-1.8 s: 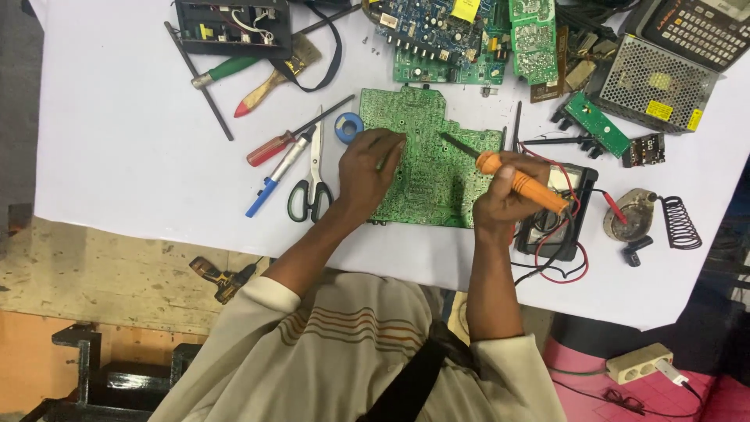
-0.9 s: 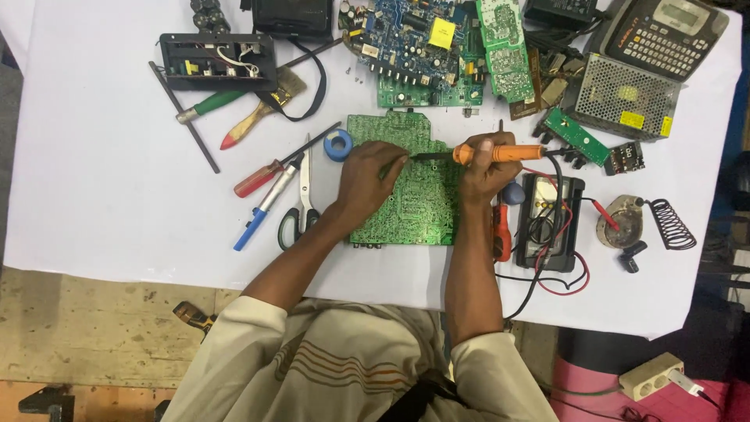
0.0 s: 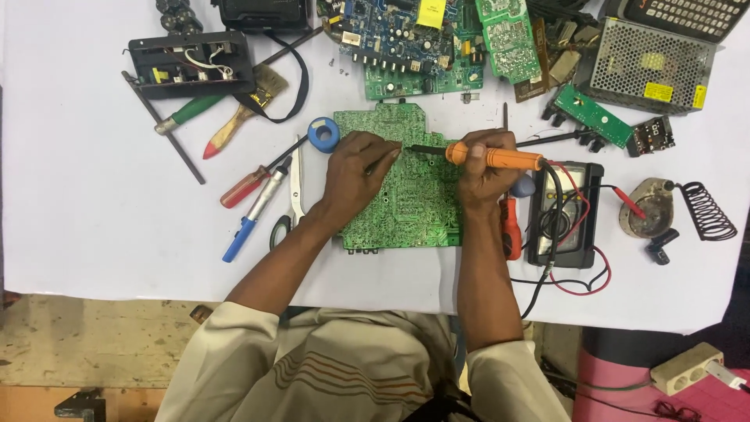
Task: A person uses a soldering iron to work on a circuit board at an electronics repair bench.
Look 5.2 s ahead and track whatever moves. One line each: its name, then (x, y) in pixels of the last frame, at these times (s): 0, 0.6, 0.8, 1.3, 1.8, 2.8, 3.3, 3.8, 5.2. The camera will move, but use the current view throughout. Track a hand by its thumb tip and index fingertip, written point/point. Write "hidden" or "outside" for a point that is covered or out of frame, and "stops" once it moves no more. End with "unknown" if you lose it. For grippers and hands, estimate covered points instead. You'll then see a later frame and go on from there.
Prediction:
orange soldering iron: (476, 155) (476, 154) (477, 154) (476, 156) (475, 158) (469, 159) (469, 159) (470, 158) (462, 161)
right hand: (476, 144)/(471, 150) (475, 144)/(471, 149) (474, 143)/(469, 149) (473, 147)/(470, 152) (472, 148)/(470, 154) (465, 148)/(463, 152) (462, 148)/(463, 151) (463, 148)/(464, 153) (458, 152)/(458, 154)

